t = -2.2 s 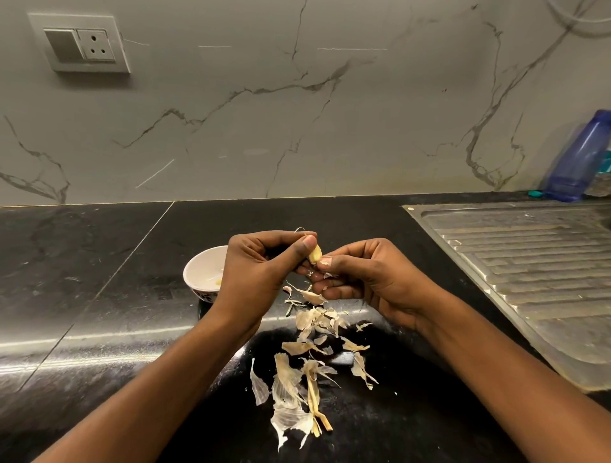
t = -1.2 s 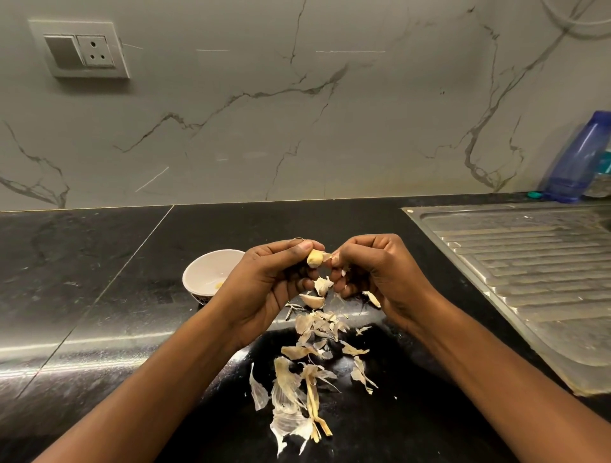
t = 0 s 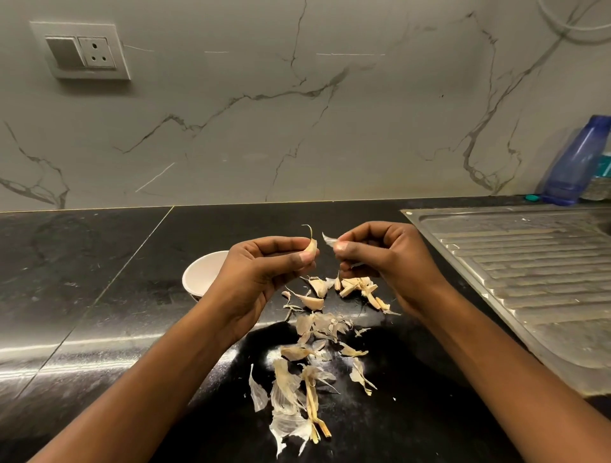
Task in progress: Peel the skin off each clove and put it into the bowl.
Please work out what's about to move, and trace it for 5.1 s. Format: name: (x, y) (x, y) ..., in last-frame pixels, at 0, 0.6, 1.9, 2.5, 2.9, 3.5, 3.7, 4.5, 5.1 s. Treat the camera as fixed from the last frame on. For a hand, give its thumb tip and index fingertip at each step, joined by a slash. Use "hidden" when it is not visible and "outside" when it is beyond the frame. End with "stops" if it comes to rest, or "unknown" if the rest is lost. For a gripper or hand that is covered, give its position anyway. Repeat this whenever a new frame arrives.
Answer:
small pale yellow garlic clove: (311, 248) (310, 258) (319, 253) (302, 243) (290, 237) (221, 273) (219, 281) hidden hidden
curved garlic clove with a thin tail: (312, 303) (312, 303) (312, 303) (312, 303) (312, 303) (312, 303) (312, 303) (312, 285) (315, 267)
left hand: (306, 262)/(309, 245) (313, 271)/(309, 249) (312, 254)/(314, 247) (291, 240)/(308, 239) (282, 225)/(291, 242) (237, 258)/(214, 270) (234, 256)/(214, 265) (308, 282)/(311, 277) (313, 273)/(311, 259)
right hand: (342, 251)/(341, 248) (329, 258)/(325, 258) (332, 249)/(322, 255) (336, 241)/(328, 251) (324, 266)/(326, 273) (309, 308)/(302, 297) (318, 290)/(311, 287) (314, 286)/(310, 282) (323, 271)/(317, 256)

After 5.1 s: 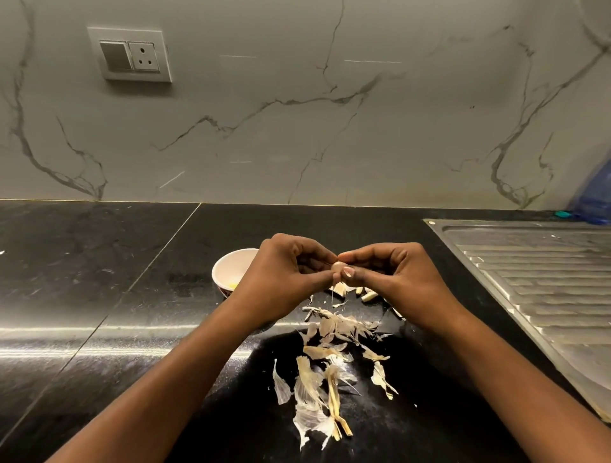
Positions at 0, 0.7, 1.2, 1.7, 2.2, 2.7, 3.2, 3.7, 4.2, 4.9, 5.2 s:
curved garlic clove with a thin tail: (339, 270) (340, 268) (343, 268) (342, 272) (344, 271) (341, 277) (340, 271) (337, 266) (338, 276) (339, 281) (340, 282)
left hand: (338, 276)/(337, 261) (334, 276)/(336, 260) (339, 281)/(339, 262) (337, 282)/(339, 265) (339, 283)/(342, 264) (335, 289)/(342, 272) (331, 279)/(343, 262) (333, 278)/(340, 254) (332, 285)/(336, 270) (334, 293)/(339, 273) (334, 295)/(339, 275)
right hand: (348, 274)/(343, 259) (350, 271)/(343, 266) (350, 270)/(349, 267) (352, 276)/(348, 271) (352, 270)/(350, 268) (353, 286)/(349, 281) (354, 273)/(352, 270) (361, 266)/(357, 267) (349, 280)/(347, 278) (350, 286)/(349, 283) (349, 287)/(349, 284)

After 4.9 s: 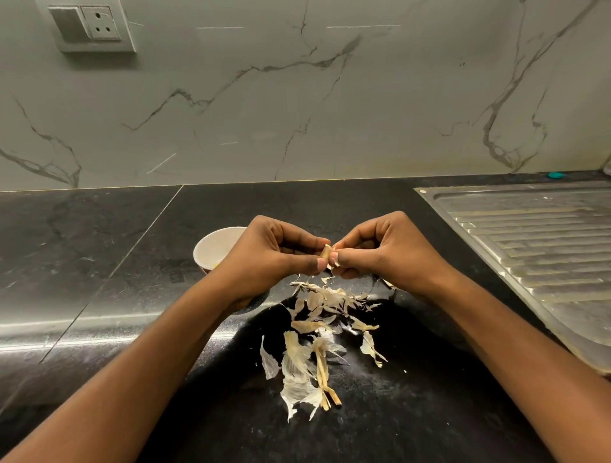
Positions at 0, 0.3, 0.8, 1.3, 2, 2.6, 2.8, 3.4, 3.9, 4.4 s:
curved garlic clove with a thin tail: (327, 254) (327, 255) (326, 252) (324, 249) (326, 249) (325, 244) (325, 241) (323, 253) (325, 261) (325, 259)
right hand: (336, 258)/(336, 254) (335, 259)/(336, 256) (338, 254)/(336, 254) (335, 254)/(333, 250) (336, 251)/(335, 251) (336, 249)/(336, 247) (339, 247)/(339, 247) (338, 253)/(331, 249) (327, 266)/(327, 266) (328, 261)/(326, 262)

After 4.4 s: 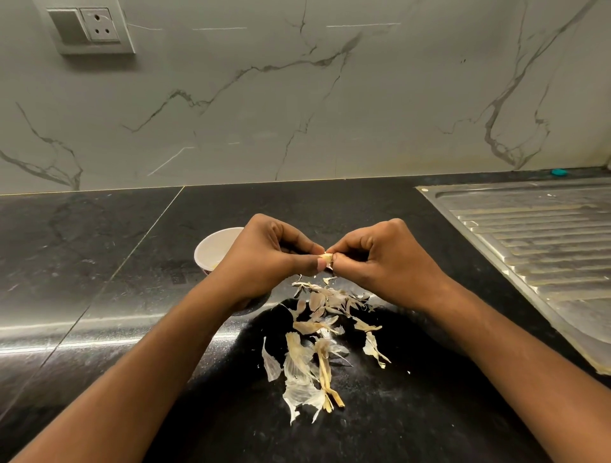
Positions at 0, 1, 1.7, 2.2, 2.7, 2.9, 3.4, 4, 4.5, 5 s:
curved garlic clove with a thin tail: (327, 259) (326, 246) (324, 244) (323, 234) (327, 238) (329, 238) (324, 223) (327, 234) stops
left hand: (321, 265)/(321, 254) (320, 254)/(318, 244) (319, 253)/(316, 241) (315, 246)/(319, 236) (323, 247)/(320, 234) (323, 251)/(321, 236) (315, 237)/(319, 225) (320, 246)/(320, 231) (320, 246)/(320, 232) (322, 251)/(323, 236)
right hand: (330, 261)/(328, 263) (334, 249)/(331, 250) (335, 248)/(333, 247) (346, 239)/(343, 237) (333, 246)/(332, 248) (338, 245)/(337, 249) (348, 242)/(350, 250) (338, 242)/(334, 240) (337, 245)/(333, 241) (341, 246)/(337, 244)

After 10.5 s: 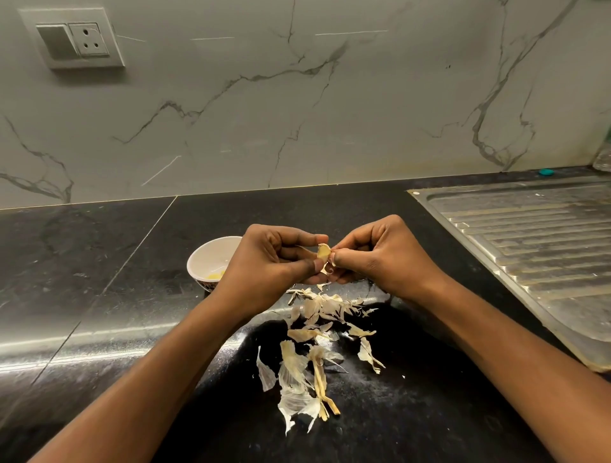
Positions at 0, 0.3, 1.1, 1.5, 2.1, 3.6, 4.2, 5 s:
curved garlic clove with a thin tail: (324, 252) (322, 248) (321, 250) (317, 249) (315, 255) (316, 239) (323, 253) (323, 253)
left hand: (316, 266)/(324, 240) (313, 264)/(321, 238) (318, 265)/(329, 243) (316, 267)/(322, 244) (320, 269)/(317, 246) (313, 260)/(315, 227) (317, 269)/(322, 239) (317, 269)/(322, 239)
right hand: (335, 256)/(333, 259) (336, 251)/(334, 255) (341, 243)/(339, 249) (343, 241)/(337, 239) (329, 251)/(326, 251) (333, 249)/(329, 250) (335, 258)/(331, 260) (334, 256)/(330, 260)

